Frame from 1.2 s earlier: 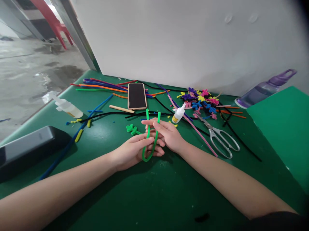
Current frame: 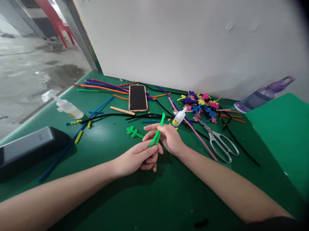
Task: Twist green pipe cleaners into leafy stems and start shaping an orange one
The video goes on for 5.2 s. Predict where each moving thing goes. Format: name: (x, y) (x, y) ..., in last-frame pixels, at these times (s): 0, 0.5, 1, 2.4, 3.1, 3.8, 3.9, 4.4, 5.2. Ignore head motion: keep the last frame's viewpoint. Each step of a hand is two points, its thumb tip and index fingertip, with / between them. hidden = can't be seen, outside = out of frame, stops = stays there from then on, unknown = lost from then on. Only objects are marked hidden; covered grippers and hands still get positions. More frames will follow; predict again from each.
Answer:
green pipe cleaner: (156, 136) (159, 138) (151, 134) (137, 122) (138, 122) (134, 120) (135, 120) (133, 119) (141, 131)
left hand: (159, 146)/(162, 155) (142, 131)/(147, 141) (148, 133)/(150, 139) (129, 116)/(137, 119) (125, 114)/(133, 117) (123, 113)/(130, 116) (123, 113)/(130, 116) (123, 113)/(129, 115) (119, 113)/(133, 135)
right hand: (157, 127)/(145, 129) (160, 121)/(148, 127) (151, 132)/(144, 147) (151, 130)/(152, 134) (151, 130)/(153, 128) (150, 130)/(151, 129) (150, 130)/(150, 128) (151, 129)/(148, 128) (160, 121)/(161, 127)

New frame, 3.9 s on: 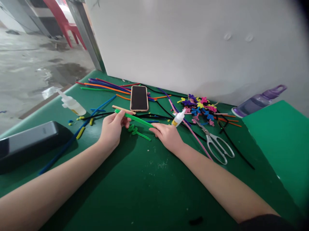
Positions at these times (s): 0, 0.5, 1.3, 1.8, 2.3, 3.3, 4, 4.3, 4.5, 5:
green pipe cleaner: (136, 119) (134, 118) (142, 129) (152, 164) (153, 158) (153, 159) (155, 161) (161, 161) (161, 162) (150, 160)
left hand: (125, 111)/(132, 114) (125, 111)/(131, 114) (123, 111)/(135, 132) (147, 132)/(150, 130) (148, 131)/(143, 134) (145, 128)/(140, 134) (147, 136)/(143, 138) (146, 135)/(142, 139) (148, 138)/(143, 142) (148, 133)/(143, 139)
right hand: (150, 129)/(150, 127) (151, 128)/(148, 127) (160, 120)/(160, 127) (149, 136)/(155, 144) (146, 142)/(151, 144) (149, 135)/(144, 139) (148, 146)/(145, 144) (149, 144)/(144, 145) (150, 149)/(145, 148) (149, 145)/(146, 145)

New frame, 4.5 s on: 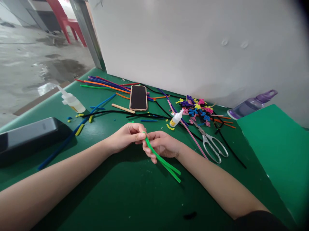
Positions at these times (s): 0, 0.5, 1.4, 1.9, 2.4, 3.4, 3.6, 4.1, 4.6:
green pipe cleaner: (159, 158) (149, 157) (146, 154) (151, 153) (150, 154) (155, 164) (152, 154) (164, 154) (142, 157)
left hand: (147, 136)/(142, 140) (147, 131)/(142, 137) (148, 128)/(140, 133) (148, 128)/(143, 133) (148, 128)/(145, 134) (149, 133)/(141, 139) (146, 127)/(139, 134) (145, 128)/(140, 134) (148, 129)/(139, 136)
right hand: (149, 146)/(144, 145) (148, 143)/(145, 142) (145, 135)/(141, 138) (147, 134)/(141, 139) (145, 135)/(142, 141) (148, 140)/(152, 146) (146, 135)/(147, 142) (145, 134)/(142, 140) (143, 137)/(149, 141)

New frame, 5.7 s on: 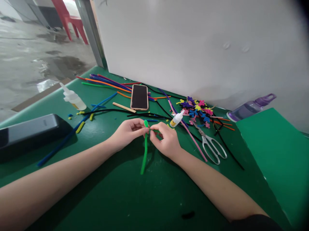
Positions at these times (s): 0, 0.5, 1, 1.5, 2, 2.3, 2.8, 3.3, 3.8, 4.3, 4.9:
green pipe cleaner: (146, 146) (137, 146) (139, 145) (137, 143) (136, 142) (135, 142) (136, 145) (137, 144) (144, 145) stops
left hand: (149, 131)/(148, 130) (149, 131)/(145, 135) (150, 128)/(148, 132) (149, 129)/(146, 134) (150, 130)/(146, 135) (150, 129)/(146, 132) (152, 132)/(147, 136) (150, 127)/(148, 130) (151, 130)/(147, 135) stops

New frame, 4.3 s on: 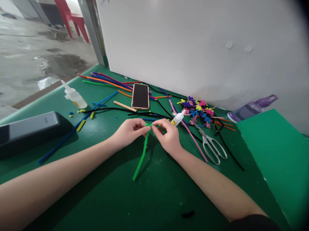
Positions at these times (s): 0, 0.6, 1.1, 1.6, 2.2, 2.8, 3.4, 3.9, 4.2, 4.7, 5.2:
green pipe cleaner: (145, 144) (145, 143) (144, 141) (146, 141) (146, 141) (145, 141) (149, 140) (152, 146) (149, 142) (147, 140) (149, 136)
left hand: (151, 128)/(147, 132) (151, 129)/(148, 132) (149, 125)/(146, 130) (149, 125)/(147, 130) (149, 125)/(147, 130) (148, 124)/(146, 128) (146, 126)/(146, 129) (148, 128)/(147, 132) (148, 127)/(145, 130) (149, 126)/(144, 131) (147, 122)/(149, 128)
right hand: (154, 127)/(153, 126) (154, 127)/(151, 127) (156, 126)/(153, 125) (155, 128)/(152, 128) (153, 130)/(151, 132) (150, 132)/(148, 131) (150, 132)/(143, 136) (149, 133)/(145, 137) (147, 133)/(146, 136) (146, 133)/(148, 136) (148, 131)/(148, 134)

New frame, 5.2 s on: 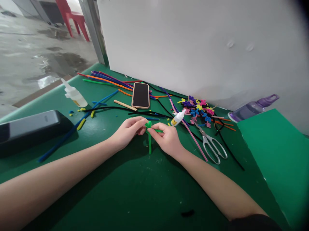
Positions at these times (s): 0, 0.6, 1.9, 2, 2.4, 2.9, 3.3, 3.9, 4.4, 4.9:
green pipe cleaner: (150, 135) (151, 144) (149, 138) (148, 136) (145, 134) (146, 137) (148, 135) (149, 137) (149, 135) (147, 133)
left hand: (147, 121)/(149, 127) (149, 130)/(152, 131) (151, 127)/(145, 132) (150, 125)/(144, 130) (148, 124)/(144, 129) (152, 130)/(145, 134) (152, 127)/(146, 132) (152, 131)/(147, 135) (152, 128)/(147, 132) (150, 123)/(150, 125)
right hand: (149, 130)/(149, 133) (150, 130)/(148, 137) (148, 134)/(150, 138) (150, 133)/(149, 134) (154, 128)/(151, 129) (154, 127)/(151, 129) (154, 127)/(151, 126) (154, 128)/(150, 128) (155, 127)/(152, 126) (156, 125)/(153, 125)

